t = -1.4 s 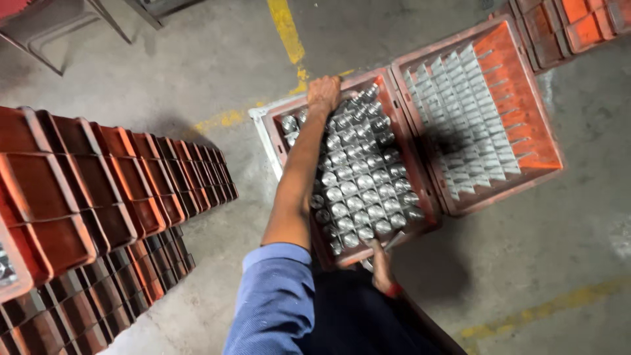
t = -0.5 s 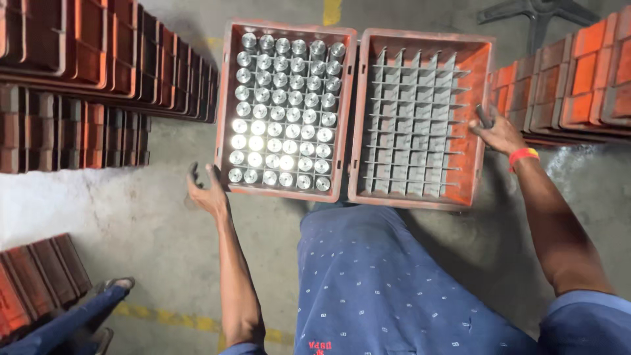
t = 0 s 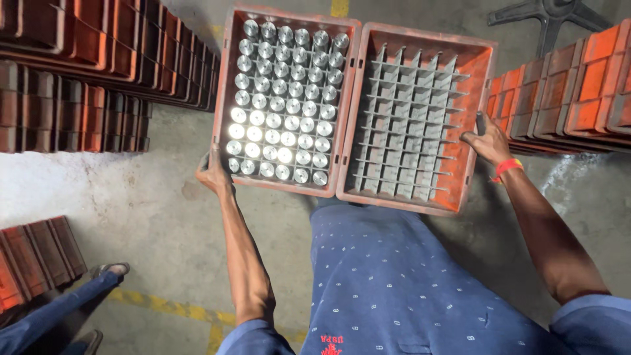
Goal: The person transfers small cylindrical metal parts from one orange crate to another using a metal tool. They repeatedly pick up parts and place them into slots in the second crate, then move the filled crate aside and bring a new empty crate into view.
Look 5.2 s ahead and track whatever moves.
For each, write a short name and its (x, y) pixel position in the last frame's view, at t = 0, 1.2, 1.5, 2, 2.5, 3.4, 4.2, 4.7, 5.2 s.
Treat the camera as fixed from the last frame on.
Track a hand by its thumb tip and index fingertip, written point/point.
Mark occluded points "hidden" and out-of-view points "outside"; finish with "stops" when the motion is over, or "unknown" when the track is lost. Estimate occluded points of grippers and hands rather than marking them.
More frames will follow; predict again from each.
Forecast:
long-handled metal gauge tool: (480, 124) (430, 182) (396, 191) (394, 179) (405, 171) (427, 161) (406, 170) (405, 159) (426, 160)
small metal cylinder: (319, 178) (319, 178) (327, 183) (332, 165) (365, 189) (346, 186) stops
small metal cylinder: (320, 161) (320, 161) (320, 161) (320, 161) (320, 161) (320, 161) (301, 154) (365, 181) (365, 189)
left hand: (213, 139)/(212, 143) (309, 176)/(327, 170) (318, 181)/(321, 178) (351, 175)/(346, 170) (373, 197)/(367, 187) (334, 197)/(342, 185) (305, 162)/(298, 144) (372, 191)/(362, 174) (354, 203)/(358, 180)
right hand: (457, 133)/(475, 108) (415, 180)/(405, 172) (383, 193)/(383, 180) (368, 185)/(375, 169) (379, 194)/(382, 170) (404, 178)/(405, 163) (381, 185)/(383, 170) (378, 182)/(380, 162) (402, 175)/(403, 162)

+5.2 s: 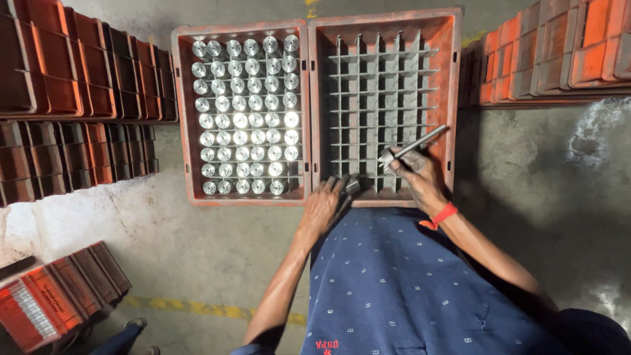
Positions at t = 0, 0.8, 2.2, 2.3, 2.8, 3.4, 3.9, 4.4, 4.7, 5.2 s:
long-handled metal gauge tool: (413, 145) (386, 153) (410, 147) (406, 152) (403, 156) (397, 162) (395, 147) (404, 154) (428, 145) (408, 157)
small metal cylinder: (276, 170) (267, 172) (333, 170) stops
small metal cylinder: (277, 187) (277, 187) (277, 187) (277, 187) (277, 187) (262, 192) (347, 177) (371, 187) (346, 171) (348, 169)
left hand: (344, 201)/(345, 177) (284, 176)/(267, 164) (321, 188)/(328, 165) (325, 183)/(327, 167) (321, 188)/(324, 174) (277, 197)/(265, 184) (350, 177)/(339, 163) (377, 196)/(365, 178) (333, 187)/(343, 165) (298, 161)/(286, 142)
right hand: (389, 165)/(390, 150) (366, 174)/(366, 160) (387, 165)/(388, 151) (384, 168)/(384, 155) (379, 173)/(382, 158) (374, 179)/(377, 164) (369, 173)/(371, 155) (386, 180)/(383, 162) (403, 161)/(405, 147) (385, 173)/(386, 159)

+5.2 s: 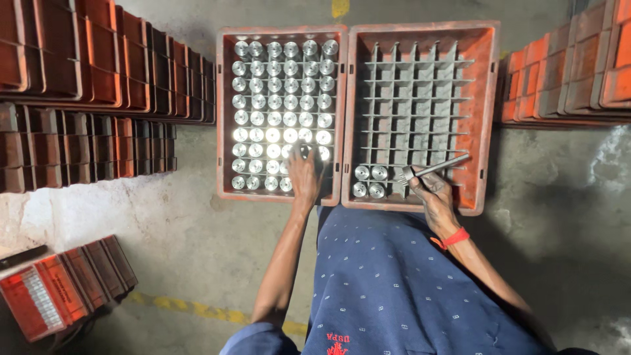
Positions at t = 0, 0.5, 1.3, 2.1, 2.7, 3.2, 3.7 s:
long-handled metal gauge tool: (435, 167) (421, 167) (429, 171) (443, 168) (421, 167) (432, 177) (468, 163)
small metal cylinder: (323, 154) (325, 156) (395, 197) (395, 191) stops
small metal cylinder: (306, 151) (306, 151) (306, 151) (306, 151) (321, 159) (396, 199) (386, 177)
left hand: (324, 165)/(314, 146) (342, 156)/(335, 155) (408, 211)/(400, 196) (314, 176)/(310, 154) (342, 165)/(334, 161) (406, 211)/(402, 196) (375, 194)/(387, 173)
right hand: (411, 181)/(412, 168) (397, 186)/(399, 170) (410, 198)/(405, 177) (417, 184)/(419, 168) (399, 186)/(400, 170) (410, 202)/(407, 179) (442, 180)/(441, 165)

